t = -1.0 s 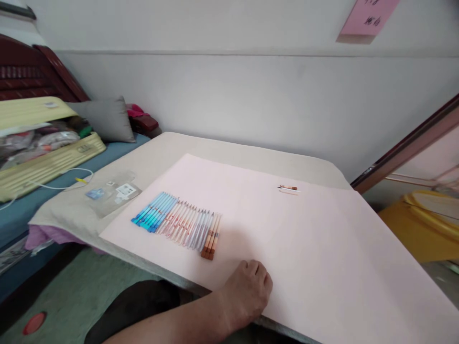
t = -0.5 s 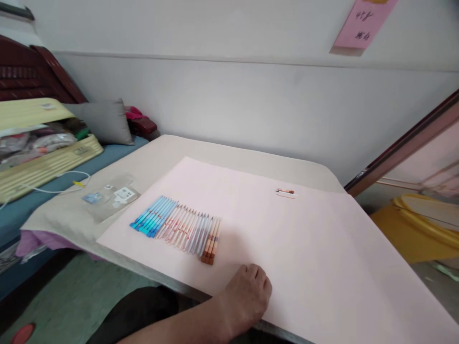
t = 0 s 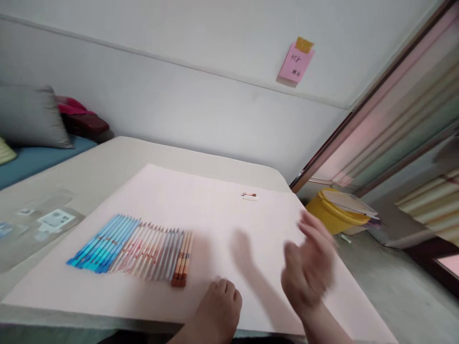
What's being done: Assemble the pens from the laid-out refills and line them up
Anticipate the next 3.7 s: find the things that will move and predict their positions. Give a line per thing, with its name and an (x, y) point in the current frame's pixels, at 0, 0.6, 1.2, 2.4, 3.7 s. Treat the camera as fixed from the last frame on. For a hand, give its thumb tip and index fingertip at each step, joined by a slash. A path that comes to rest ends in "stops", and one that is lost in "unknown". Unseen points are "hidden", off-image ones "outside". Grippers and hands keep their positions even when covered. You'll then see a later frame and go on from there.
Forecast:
pair of pens, one orange-brown and one white: (250, 196) (249, 196) (245, 208) (225, 253) (224, 255)
left hand: (235, 311)/(234, 294) (236, 293)/(238, 286) (238, 296)/(239, 286) (223, 290)/(227, 286) (228, 283)/(225, 275)

